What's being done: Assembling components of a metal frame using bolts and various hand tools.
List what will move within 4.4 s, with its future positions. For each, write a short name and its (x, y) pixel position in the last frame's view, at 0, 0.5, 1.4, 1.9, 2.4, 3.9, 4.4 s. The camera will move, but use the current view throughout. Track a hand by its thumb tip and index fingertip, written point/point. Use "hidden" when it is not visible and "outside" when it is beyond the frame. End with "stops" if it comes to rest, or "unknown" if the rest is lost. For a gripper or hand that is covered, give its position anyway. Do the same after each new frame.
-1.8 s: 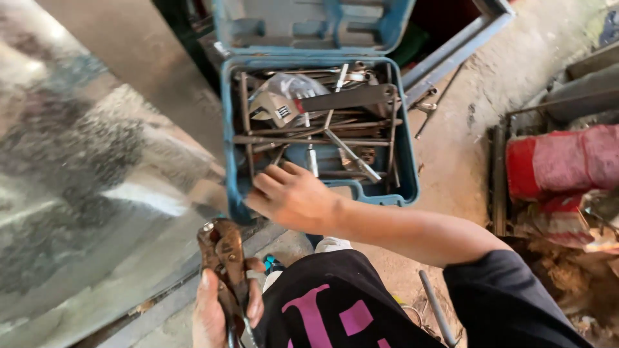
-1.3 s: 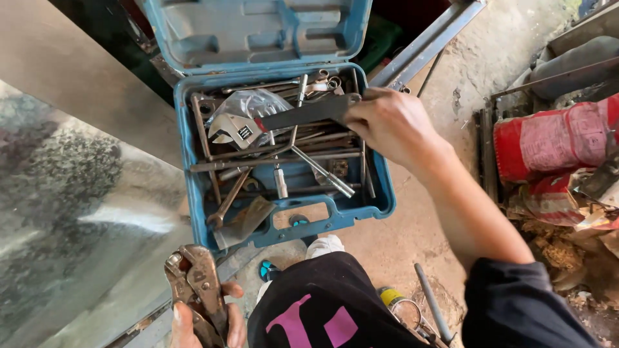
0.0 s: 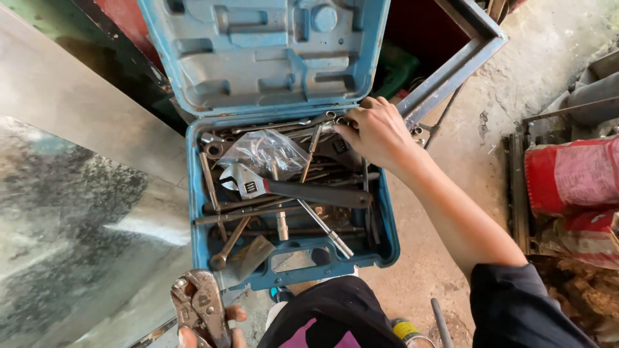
small silver combination wrench: (298, 123) (275, 162) (212, 271) (181, 308) (177, 316) outside outside
long silver sleeved bolt: hidden hidden (174, 297) (156, 321) (157, 330) outside outside
right hand: (337, 130)/(351, 124) (302, 126)/(301, 120) (243, 265)/(235, 264) (183, 311)/(189, 307) (175, 321)/(183, 318) outside outside

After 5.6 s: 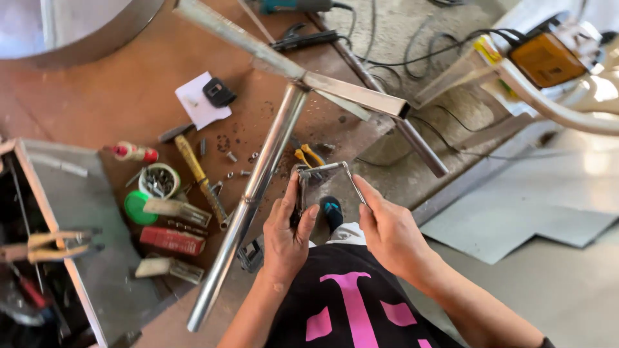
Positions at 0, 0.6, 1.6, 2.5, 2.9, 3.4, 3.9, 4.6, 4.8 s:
rusty locking pliers: (298, 205) (293, 232) (294, 211) (257, 206) (226, 190) (225, 201) (247, 224) (274, 217) (276, 217)
small silver combination wrench: (357, 189) (324, 190) (320, 183) hidden hidden (318, 242) (333, 179) (316, 199) (316, 198)
long silver sleeved bolt: (323, 168) (301, 199) (306, 184) (291, 178) (287, 180) (287, 180) (290, 181) (289, 199) (289, 200)
left hand: (317, 208)/(293, 174) (306, 232)/(275, 210) (299, 219)/(290, 213) (274, 210)/(275, 208) (229, 183)/(240, 179) (234, 199)/(242, 192) (264, 228)/(266, 226) (281, 228)/(270, 214) (281, 230)/(270, 213)
right hand: (362, 211)/(360, 174) (320, 197)/(312, 189) (319, 177)/(324, 192) (296, 178)/(303, 155) (292, 207)/(300, 196) (295, 192)/(299, 203) (300, 182)/(300, 176) (298, 208)/(295, 200) (301, 207)/(296, 200)

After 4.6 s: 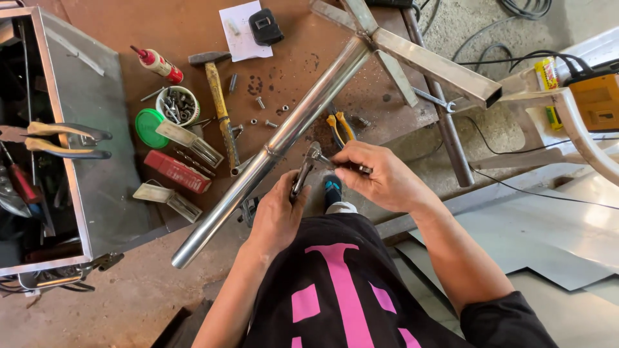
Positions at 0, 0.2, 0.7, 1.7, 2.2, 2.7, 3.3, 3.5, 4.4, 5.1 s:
rusty locking pliers: (303, 176) (304, 177) (306, 181) (269, 149) (275, 142) (279, 145) (279, 147) (278, 147) (287, 170) (294, 181)
small silver combination wrench: (360, 168) (361, 167) (359, 168) (338, 191) hidden hidden (363, 204) (362, 199) (358, 173) (347, 170)
long silver sleeved bolt: (329, 160) (329, 161) (328, 165) (250, 117) (262, 108) (275, 109) (271, 113) (275, 112) (298, 139) (315, 154)
left hand: (307, 190)/(299, 172) (307, 192)/(299, 171) (309, 195)/(300, 172) (289, 157)/(301, 159) (288, 144)/(299, 148) (294, 144)/(303, 153) (292, 144)/(301, 160) (292, 145)/(301, 162) (288, 164)/(301, 185) (293, 171)/(293, 139)
right hand: (338, 173)/(336, 163) (341, 173)/(337, 164) (342, 169)/(338, 167) (327, 200)/(320, 192) (310, 204)/(323, 196) (308, 205)/(322, 199) (307, 202)/(325, 199) (306, 208)/(324, 200) (353, 184)/(346, 164) (334, 164)/(341, 166)

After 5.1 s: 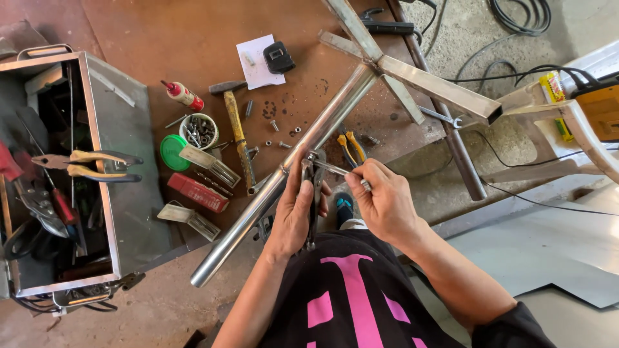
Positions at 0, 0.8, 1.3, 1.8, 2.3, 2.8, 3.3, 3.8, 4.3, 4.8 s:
rusty locking pliers: (311, 193) (315, 212) (315, 221) (313, 222) (314, 195) (311, 203) (313, 208) (333, 207) (337, 233) (331, 231)
small silver combination wrench: (362, 182) (394, 169) (407, 154) (385, 176) (352, 191) (357, 193) (369, 203) (407, 230) (376, 179) (365, 180)
long silver sleeved bolt: (331, 167) (337, 174) (345, 188) (340, 183) (328, 154) (337, 163) (339, 162) (356, 199) (364, 223) (356, 224)
left hand: (311, 184)/(309, 155) (313, 178)/(329, 166) (320, 190)/(336, 181) (319, 189)/(332, 177) (306, 174)/(297, 144) (319, 163)/(314, 150) (328, 163)/(324, 155) (364, 204)/(345, 173) (361, 229)/(339, 198) (356, 231)/(333, 198)
right hand: (348, 177)/(355, 178) (359, 190)/(357, 177) (365, 212)/(368, 199) (357, 201)/(363, 191) (352, 189)/(342, 180) (351, 217)/(348, 187) (363, 265)/(365, 238) (405, 217)/(415, 208) (343, 121)/(345, 134) (346, 166)/(350, 141)

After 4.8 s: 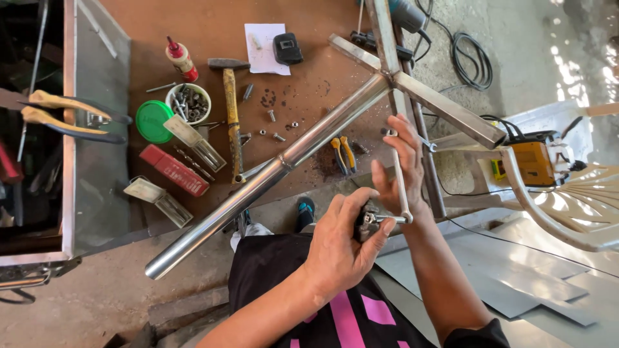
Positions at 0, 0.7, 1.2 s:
rusty locking pliers: (366, 222) (378, 218) (369, 202)
small silver combination wrench: (399, 178) (411, 216) (422, 248)
long silver sleeved bolt: (389, 218) (400, 211) (392, 192)
left hand: (392, 225)/(372, 190) (404, 217)/(379, 184) (395, 201)/(372, 173)
right hand: (384, 161)/(387, 139) (378, 250)/(368, 252) (423, 284)/(427, 235)

